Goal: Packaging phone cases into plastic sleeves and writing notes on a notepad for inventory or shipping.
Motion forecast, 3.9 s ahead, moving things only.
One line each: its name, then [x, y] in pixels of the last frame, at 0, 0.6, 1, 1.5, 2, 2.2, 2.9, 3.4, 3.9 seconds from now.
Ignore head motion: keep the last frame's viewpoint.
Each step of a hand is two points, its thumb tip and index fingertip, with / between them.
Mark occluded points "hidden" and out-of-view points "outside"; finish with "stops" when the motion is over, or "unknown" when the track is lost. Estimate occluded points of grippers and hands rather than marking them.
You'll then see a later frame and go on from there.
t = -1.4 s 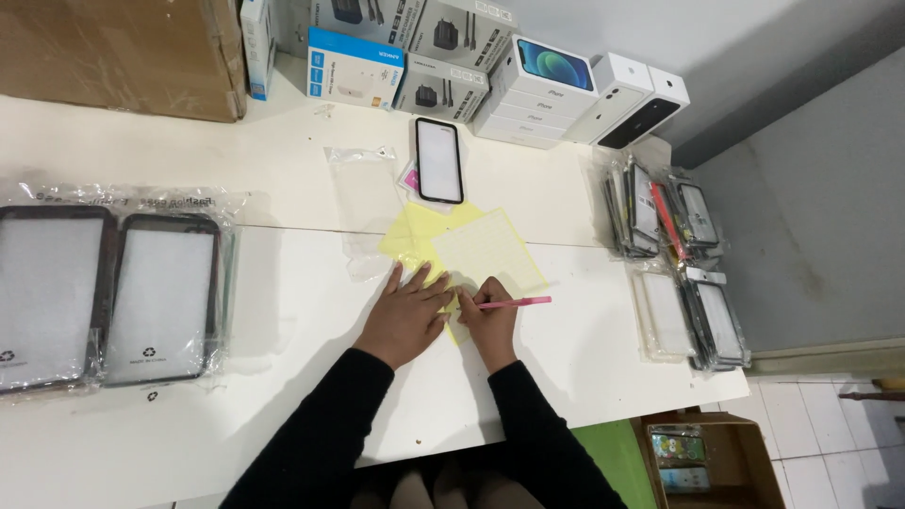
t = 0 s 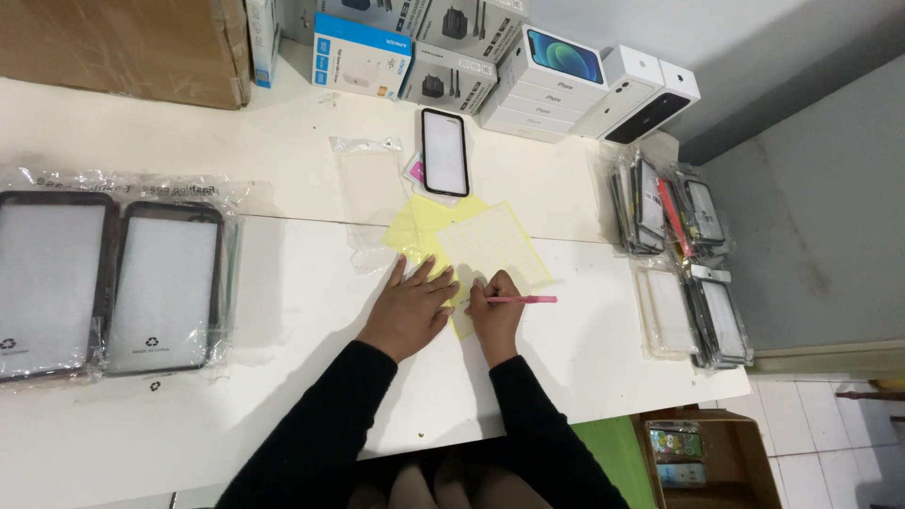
pink pen: [513, 300] [497, 280] [496, 267] stops
right hand: [477, 282]/[485, 298] [479, 312]/[481, 299] [476, 310]/[472, 302] [477, 308]/[471, 295] stops

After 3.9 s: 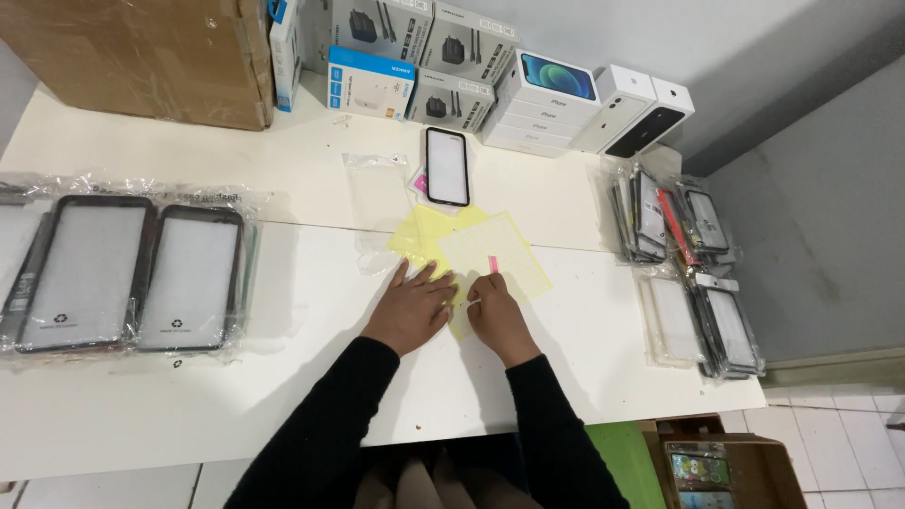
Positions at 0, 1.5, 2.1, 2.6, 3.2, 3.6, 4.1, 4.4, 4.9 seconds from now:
Hello Kitty phone case: [447, 167] [469, 197] [441, 215] [444, 216] [443, 218] [442, 217] [442, 217] [437, 210] [400, 200]
left hand: [451, 311]/[455, 294] [463, 237]/[443, 226] [453, 211]/[445, 189] [453, 212]/[451, 190] [455, 213]/[450, 186] [455, 212]/[448, 192] [456, 213]/[447, 194] [450, 202]/[432, 177] [404, 189]/[407, 171]
right hand: [477, 306]/[474, 301] [512, 204]/[516, 214] [449, 186]/[459, 193] [443, 183]/[448, 189] [443, 186]/[448, 190] [456, 173]/[471, 160] [462, 169]/[471, 159] [473, 163]/[468, 160] [448, 202]/[443, 177]

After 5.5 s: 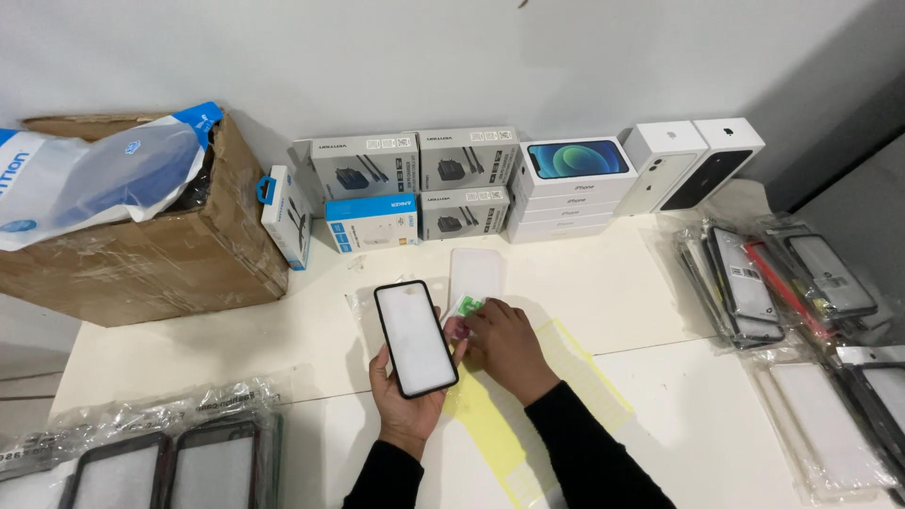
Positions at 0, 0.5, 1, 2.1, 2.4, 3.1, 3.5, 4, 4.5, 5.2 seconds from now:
Hello Kitty phone case: [416, 338] [418, 336] [425, 335] [436, 339] [463, 354] [480, 360] [471, 354] [436, 338] [422, 335] [418, 331]
green and pink wipe packets: [464, 315] [422, 356] [435, 351] [445, 355] [467, 374] hidden hidden hidden hidden hidden
white foam sheet: [475, 277] [475, 277] [475, 277] [497, 258] [514, 370] [479, 359] [470, 354] [436, 338] [422, 335] [416, 329]
translucent screen protector: hidden hidden hidden hidden [472, 282] [472, 282] [472, 282] [472, 282] [472, 282] [431, 336]
left hand: [386, 343]/[424, 309] [387, 334]/[435, 319] [435, 349]/[428, 319] [439, 347]/[436, 322] [429, 337]/[470, 331] [480, 373]/[479, 338] [472, 365]/[469, 332] [424, 335]/[431, 321] [398, 333]/[416, 319] [394, 335]/[425, 313]
right hand: [476, 349]/[468, 331] [442, 372]/[438, 373] [476, 344]/[475, 306] [532, 284]/[559, 264] [510, 307]/[509, 300] [493, 307]/[500, 280] [480, 324]/[482, 298] [469, 377]/[454, 322] [486, 336]/[473, 322] [473, 366]/[469, 360]

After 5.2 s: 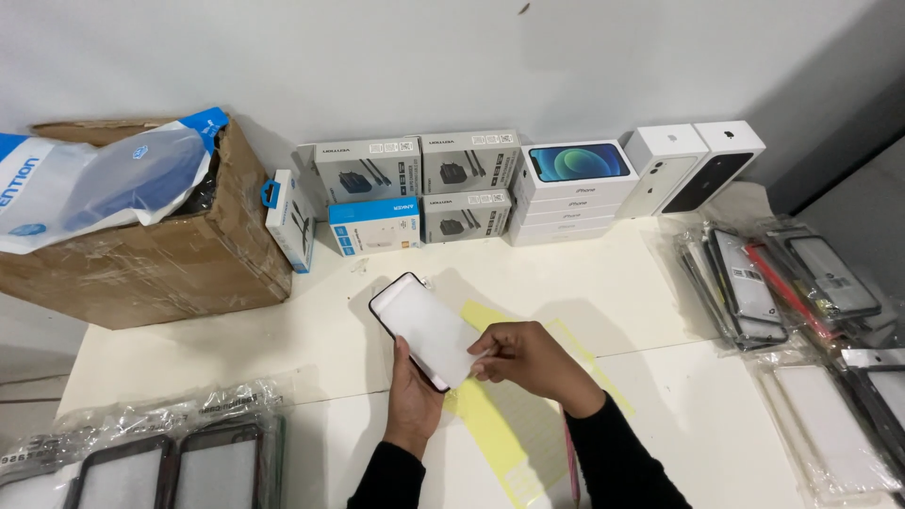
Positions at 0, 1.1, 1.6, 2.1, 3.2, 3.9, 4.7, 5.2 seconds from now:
Hello Kitty phone case: [420, 332] [462, 314] [487, 327] [515, 352] [547, 307] outside outside outside
clear plastic sleeve: [373, 349] [373, 349] [373, 349] [373, 349] [373, 349] outside outside hidden
white foam sheet: [419, 329] [462, 314] [487, 327] [515, 352] [547, 307] outside outside hidden
translucent screen protector: [433, 335] [463, 314] [489, 326] [517, 351] [553, 319] outside outside hidden
left hand: [397, 336]/[427, 314] [471, 358]/[434, 311] [481, 367]/[458, 316] [497, 390]/[488, 332] [450, 372]/[463, 345] outside/[377, 474] outside outside
right hand: [475, 367]/[471, 360] [487, 346]/[478, 312] [497, 309]/[504, 293] [512, 292]/[524, 298] [548, 345]/[567, 329] outside outside outside

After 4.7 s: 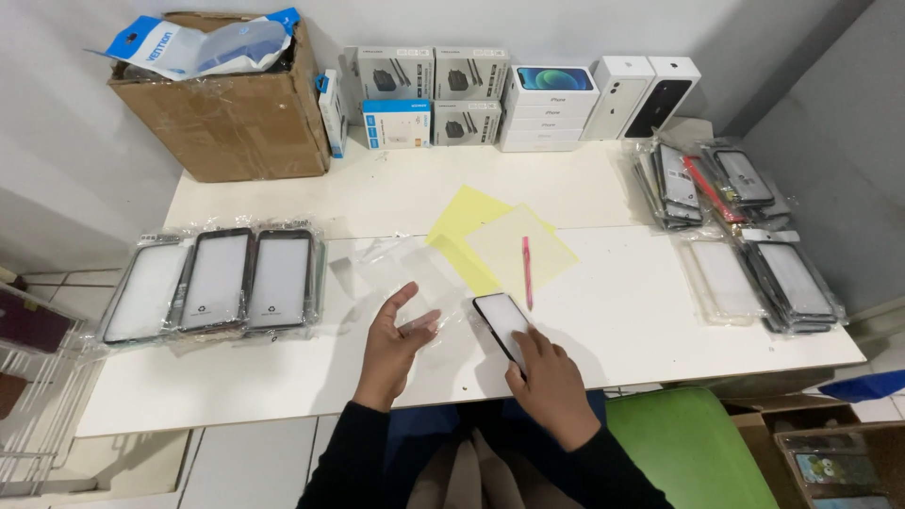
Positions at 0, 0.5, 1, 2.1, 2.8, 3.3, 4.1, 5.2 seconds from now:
Hello Kitty phone case: [506, 335] [520, 344] [524, 351] [480, 291] [429, 305] [430, 299] stops
clear plastic sleeve: [407, 290] [417, 271] [438, 263] [476, 287] [427, 302] [432, 297] stops
white foam sheet: [505, 331] hidden hidden hidden [429, 305] [430, 299] stops
left hand: [433, 327]/[414, 287] [452, 309]/[424, 267] [482, 319]/[456, 271] [504, 347]/[487, 296] [413, 365]/[422, 337] [424, 381]/[417, 345] [422, 332]/[411, 332] [416, 332]/[415, 316]
right hand: [514, 367]/[515, 335] [539, 363]/[534, 345] [541, 366]/[539, 350] [556, 325]/[519, 311] [435, 373]/[428, 351] [446, 360]/[443, 351] [456, 341]/[468, 342] [440, 363]/[432, 336]

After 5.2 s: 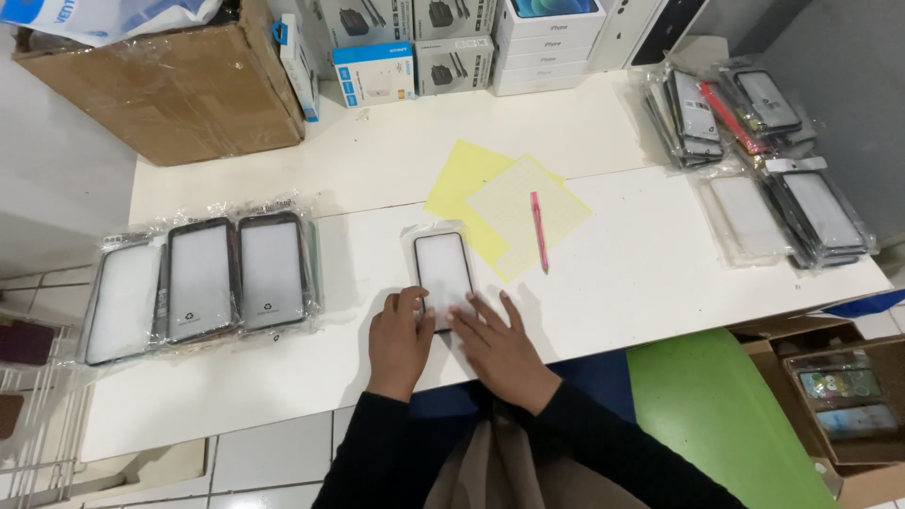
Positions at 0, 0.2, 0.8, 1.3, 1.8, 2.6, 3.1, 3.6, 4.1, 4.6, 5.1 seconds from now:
Hello Kitty phone case: [444, 280] [451, 311] [473, 286] [503, 278] [474, 330] [244, 270] [241, 266] [255, 256] hidden hidden hidden
clear plastic sleeve: [444, 276] [449, 306] [470, 278] [500, 272] [472, 324] [242, 264] [239, 261] [254, 251] hidden hidden hidden
white foam sheet: [444, 280] [451, 311] hidden hidden [474, 330] [244, 270] [241, 266] [255, 256] hidden hidden hidden
left hand: [428, 313]/[424, 295] [401, 313]/[398, 296] [485, 327]/[448, 285] [487, 331]/[453, 285] [481, 371]/[476, 319] [270, 329]/[238, 297] [265, 321]/[248, 298] [375, 290]/[372, 268] [520, 262]/[518, 232] [576, 243]/[576, 214] [843, 239]/[832, 207]
right hand: [458, 344]/[447, 318] [455, 395]/[458, 348] [504, 332]/[517, 327] [527, 323]/[530, 324] [527, 296]/[543, 247] [287, 225]/[296, 212] [280, 229]/[287, 211] [481, 215]/[481, 218] [523, 248]/[524, 232] [586, 222]/[590, 208] [859, 222]/[868, 218]

